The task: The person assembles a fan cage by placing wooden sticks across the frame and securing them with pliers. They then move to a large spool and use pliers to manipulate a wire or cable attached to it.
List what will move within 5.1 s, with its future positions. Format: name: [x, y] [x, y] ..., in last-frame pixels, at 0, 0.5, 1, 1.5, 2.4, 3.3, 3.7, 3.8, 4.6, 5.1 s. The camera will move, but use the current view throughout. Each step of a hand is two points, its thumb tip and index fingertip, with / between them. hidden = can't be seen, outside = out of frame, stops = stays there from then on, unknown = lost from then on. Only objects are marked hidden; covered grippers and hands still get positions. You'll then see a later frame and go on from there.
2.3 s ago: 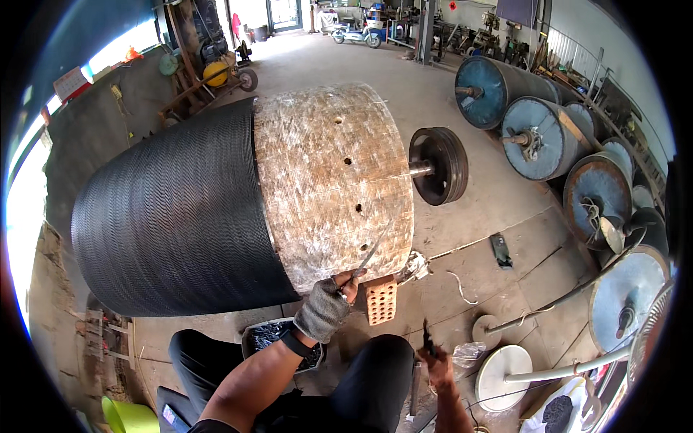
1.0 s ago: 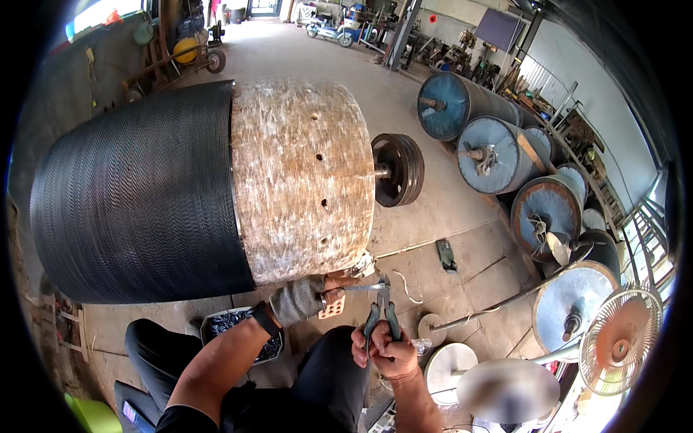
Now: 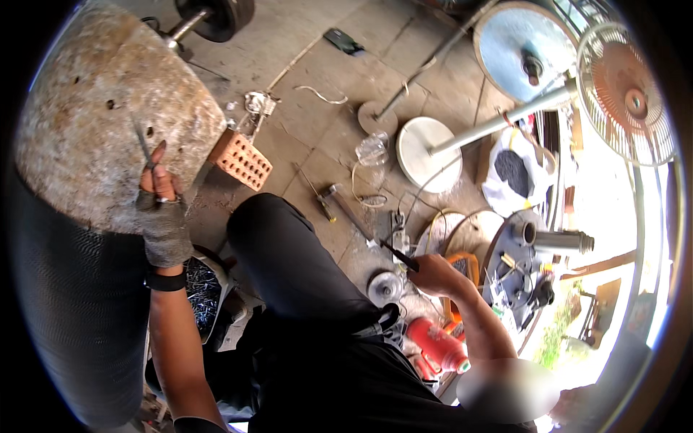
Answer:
dark green-handled pliers: [401, 257] [397, 255] [394, 254] [391, 253] [266, 150] [290, 141] [293, 138] [294, 138] [288, 132] [282, 137]
thin toothed metal strip: [145, 149] [144, 142] [151, 140] [191, 144] [238, 136] [244, 150] [248, 146] [250, 146] [245, 142] [241, 145]
left hand: [158, 167]/[165, 148] [160, 160]/[166, 143] [168, 162]/[174, 146] [196, 153]/[199, 140] [227, 158]/[229, 151] [224, 232]/[213, 214] [255, 259]/[247, 244] [255, 260]/[247, 247] [215, 252]/[195, 231] [132, 250]/[91, 228]
right hand: [412, 274]/[413, 272] [426, 341]/[423, 337] [417, 325]/[412, 320] [410, 266]/[396, 258] [294, 164]/[279, 142] [297, 170]/[294, 157] [299, 170]/[299, 160] [300, 170]/[299, 160] [297, 166]/[294, 149] [289, 166]/[285, 149]

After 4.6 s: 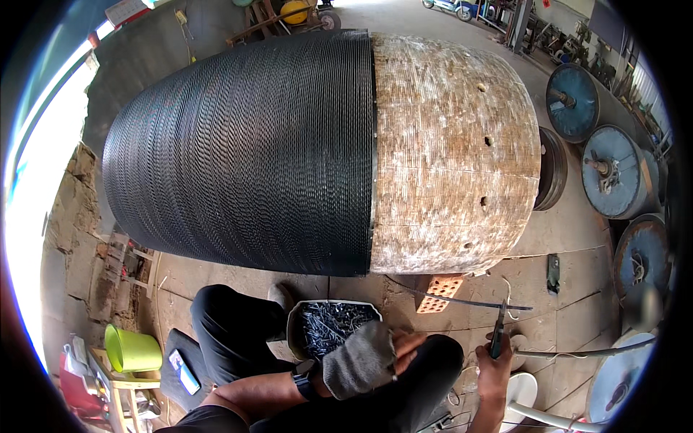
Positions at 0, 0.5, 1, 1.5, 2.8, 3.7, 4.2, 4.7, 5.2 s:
left hand: [410, 352]/[422, 333] [364, 272]/[372, 226] [366, 267]/[370, 222] [373, 267]/[375, 223] [366, 263]/[371, 218] [362, 262]/[369, 218] [405, 309]/[423, 270] [445, 318]/[456, 295] [447, 303]/[442, 297]
right hand: [479, 352]/[488, 341] [478, 350]/[488, 338] [478, 350]/[487, 339] [481, 349]/[489, 339] [477, 351]/[487, 339] [482, 352]/[490, 339] [484, 351]/[491, 338] [485, 353]/[502, 333] [486, 348]/[485, 349]

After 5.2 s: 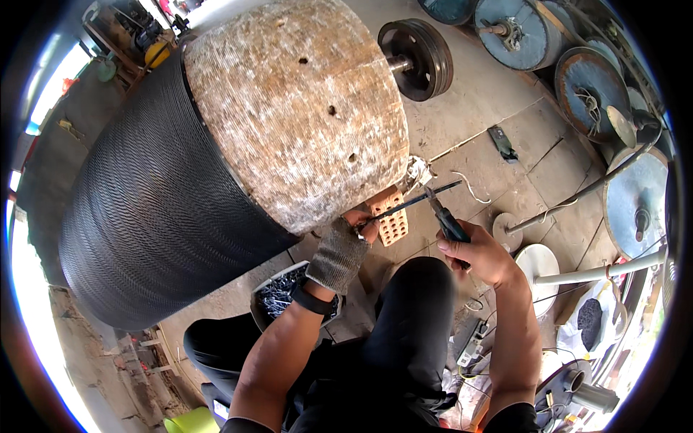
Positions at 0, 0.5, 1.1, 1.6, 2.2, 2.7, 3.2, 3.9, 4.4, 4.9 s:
dark green-handled pliers: [446, 221] [451, 225] [451, 230] [452, 232] [452, 234] [453, 230] [458, 231] [472, 223] [484, 213] [484, 219]
thin toothed metal strip: [405, 205] [413, 208] [416, 210] [418, 212] [417, 214] [414, 212] [414, 215] [421, 211] [424, 200] [427, 204]
right hand: [440, 245]/[444, 246] [445, 247]/[449, 250] [442, 254]/[453, 257] [442, 258]/[455, 259] [442, 260]/[455, 260] [445, 254]/[449, 253] [456, 247]/[452, 250] [471, 241]/[469, 246] [488, 220]/[479, 233] [484, 232]/[477, 239]

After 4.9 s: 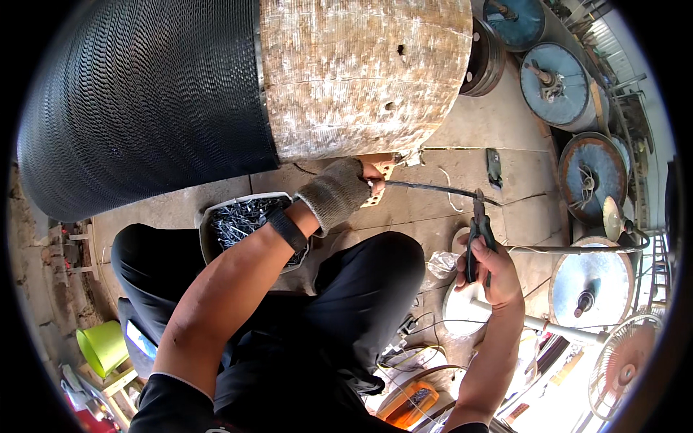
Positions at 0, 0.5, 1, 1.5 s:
thin toothed metal strip: [433, 187] [437, 190] [439, 192] [446, 196]
right hand: [478, 239]/[463, 243] [473, 246]/[464, 245] [469, 249]/[465, 250] [463, 257]/[465, 250]

